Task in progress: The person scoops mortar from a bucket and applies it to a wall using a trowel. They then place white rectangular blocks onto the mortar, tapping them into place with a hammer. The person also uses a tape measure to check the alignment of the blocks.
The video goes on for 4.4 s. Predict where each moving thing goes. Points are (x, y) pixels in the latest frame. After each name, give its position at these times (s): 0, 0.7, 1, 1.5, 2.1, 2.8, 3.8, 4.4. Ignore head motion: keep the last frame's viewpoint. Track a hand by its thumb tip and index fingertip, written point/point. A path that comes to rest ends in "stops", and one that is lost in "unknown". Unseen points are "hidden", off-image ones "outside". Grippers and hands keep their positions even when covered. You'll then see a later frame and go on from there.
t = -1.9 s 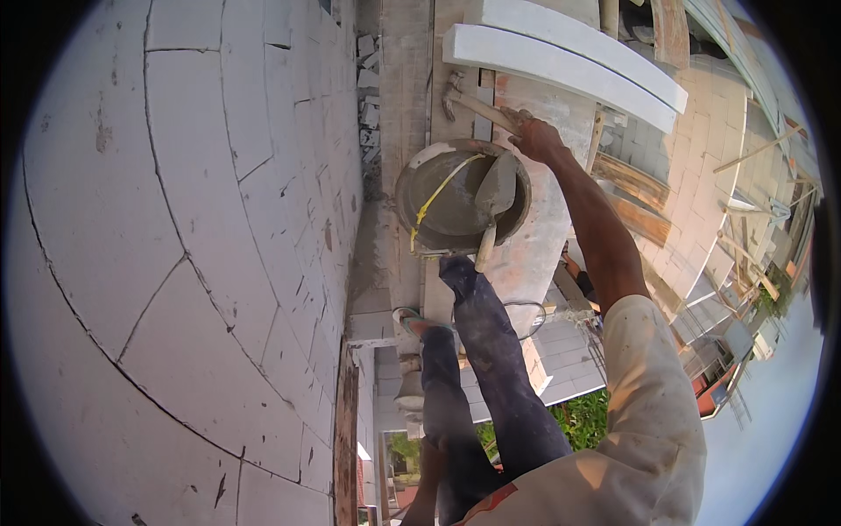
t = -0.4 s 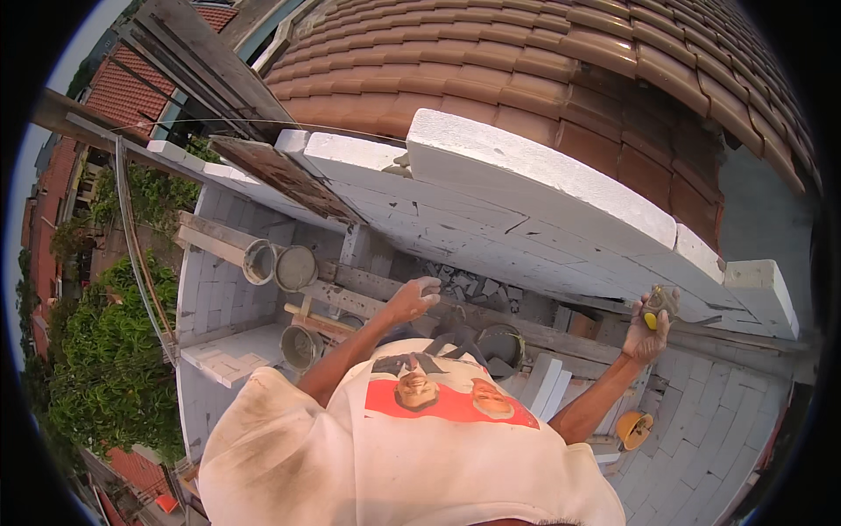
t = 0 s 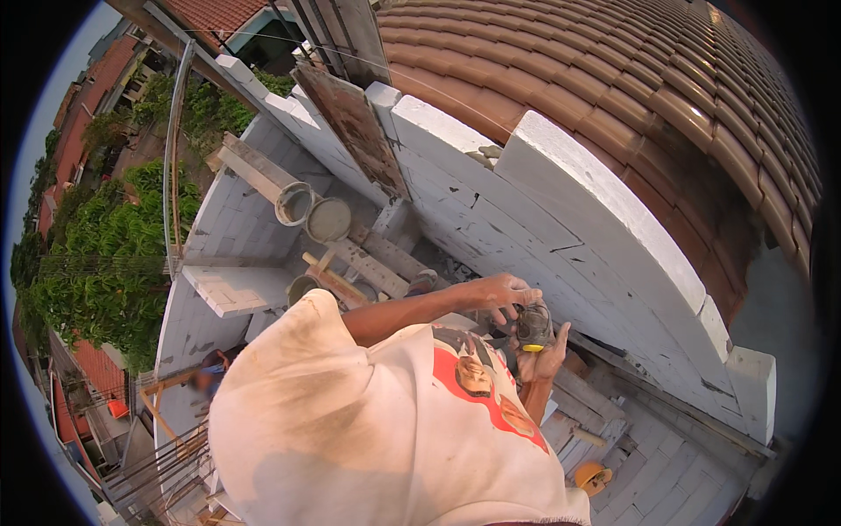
yellow and black tape measure: (534, 326) (485, 282) (466, 265) (547, 276) (530, 216) (537, 215) (485, 337) (445, 382)
left hand: (536, 298)/(531, 300) (498, 271)/(489, 270) (476, 267)/(469, 265) (396, 109)/(402, 108) (423, 121)/(424, 124) (424, 121)/(425, 124) (459, 271)/(458, 273) (411, 287)/(431, 268)
right hand: (561, 323)/(541, 302) (488, 291)/(503, 274) (469, 285)/(488, 254) (561, 303)/(569, 274) (539, 232)/(545, 205) (549, 225)/(551, 203) (453, 331)/(471, 310) (426, 368)/(426, 379)

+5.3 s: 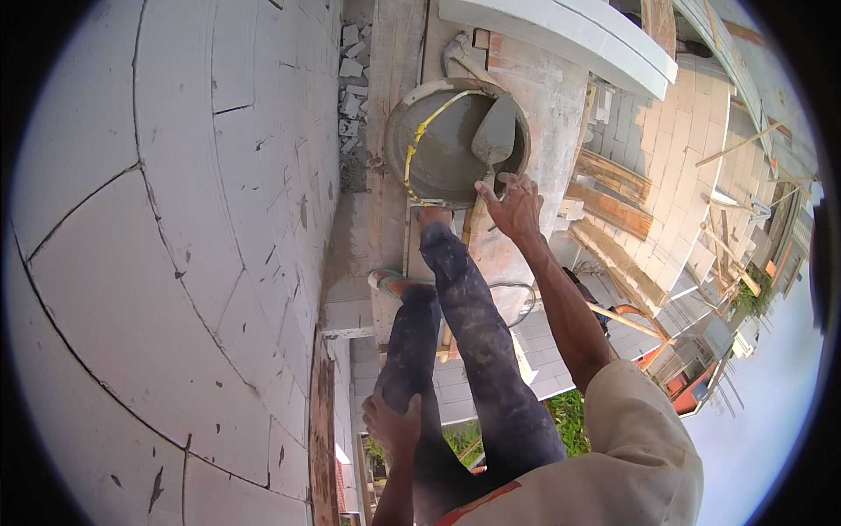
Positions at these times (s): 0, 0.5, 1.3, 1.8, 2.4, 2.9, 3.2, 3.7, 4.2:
pointed masonry trowel: (494, 135) (491, 151) (469, 309) hidden hidden (487, 161) (476, 147) (467, 184) hidden
left hand: (415, 402)/(379, 391) (424, 398)/(389, 392) (418, 411)/(391, 392) (412, 441)/(404, 427) (421, 426)/(412, 409) (467, 418)/(406, 418) (457, 421)/(394, 424) (447, 419)/(402, 406) (424, 410)/(407, 394)
right hand: (488, 186)/(508, 181) (509, 202)/(518, 184) (487, 371)/(502, 328) unknown

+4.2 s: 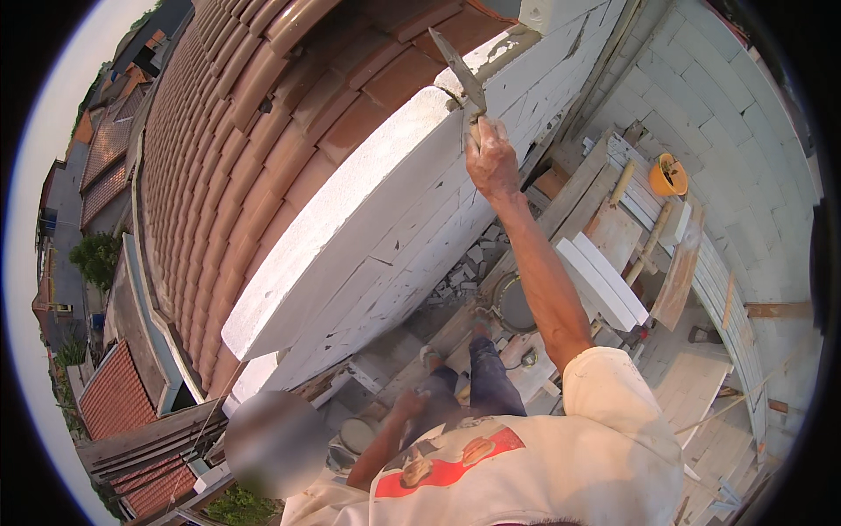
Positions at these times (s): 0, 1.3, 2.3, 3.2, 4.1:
pointed masonry trowel: (461, 75) (414, 307) (519, 322) (402, 135) (526, 325)
left hand: (430, 393)/(418, 391) (429, 403)/(413, 399) (429, 410)/(398, 392) (418, 391)/(412, 391) (432, 417)/(397, 397)
right hand: (469, 139)/(478, 121) (444, 353)/(446, 334) (521, 345)/(526, 345) (464, 172)/(461, 159) (524, 344)/(530, 347)

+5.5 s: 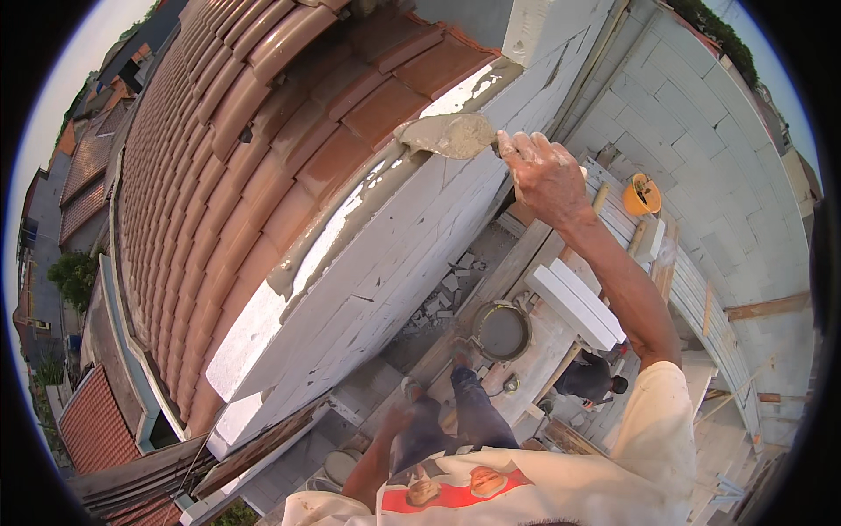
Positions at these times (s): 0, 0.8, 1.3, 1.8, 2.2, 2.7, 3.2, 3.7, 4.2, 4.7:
pointed masonry trowel: (451, 135) (502, 260) (516, 338) (511, 340) (555, 235) (535, 52) (551, 7) (536, 51) (537, 65) (569, 16)
left hand: (413, 411)/(403, 411) (427, 434)/(400, 422) (409, 438)/(373, 422) (407, 431)/(375, 417) (408, 413)/(391, 411) (409, 405)/(404, 405) (419, 407)/(418, 411) (415, 401)/(414, 406) (416, 404)/(414, 408) (410, 399)/(407, 407)
right hand: (521, 162)/(509, 140) (513, 313)/(519, 303) (508, 354)/(513, 360) (505, 365)/(514, 364) (566, 287)/(582, 279) (564, 79)/(570, 79) (592, 28)/(593, 34) (574, 66)/(579, 68) (573, 72)/(582, 73) (612, 37)/(612, 39)

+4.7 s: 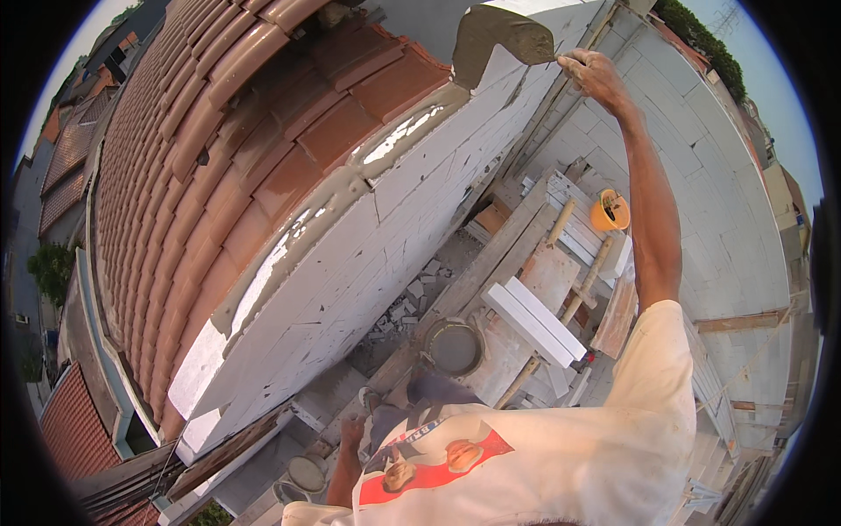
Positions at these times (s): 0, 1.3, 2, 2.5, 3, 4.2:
pointed masonry trowel: (518, 37) (473, 352) stops
white rectangular block: (528, 325) (528, 325) (520, 327) (517, 334) (505, 376) (363, 404)
left hand: (360, 415)/(359, 422) (368, 439)/(342, 420) (368, 437)/(342, 416) (365, 429)/(341, 406) (423, 405)/(414, 368) (304, 497)/(268, 442)
right hand: (563, 60)/(565, 61) (462, 368)/(471, 369) (526, 340)/(535, 323) (524, 353)/(533, 336) (515, 409)/(528, 384) (395, 395)/(357, 387)

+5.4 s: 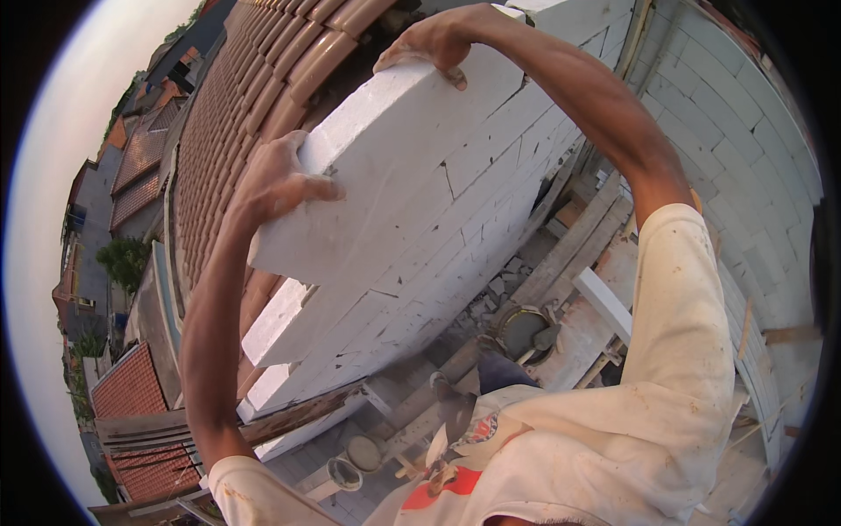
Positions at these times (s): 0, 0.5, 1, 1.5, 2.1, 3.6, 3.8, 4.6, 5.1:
claw hammer with wooden handle: hidden hidden hidden hidden hidden (552, 314) (561, 310) (517, 372) (484, 379)
white rectangular block: (388, 151) (388, 140) (382, 154) (389, 146) (379, 136) hidden hidden (315, 221) (315, 221)
left hand: (332, 195)/(316, 156) (339, 185)/(325, 139) (356, 178)/(333, 130) (360, 182)/(338, 131) (421, 204)/(388, 135) (423, 416)/(403, 391) (427, 412)/(406, 390) (351, 271)/(296, 254) (352, 259)/(311, 224)
right hand: (468, 81)/(382, 70) (467, 73)/(386, 62) (473, 81)/(395, 61) (476, 72)/(402, 51) (516, 282)/(532, 258) (561, 346)/(567, 341) (574, 340)/(581, 335) (511, 391)/(515, 397) (486, 395)/(498, 394)

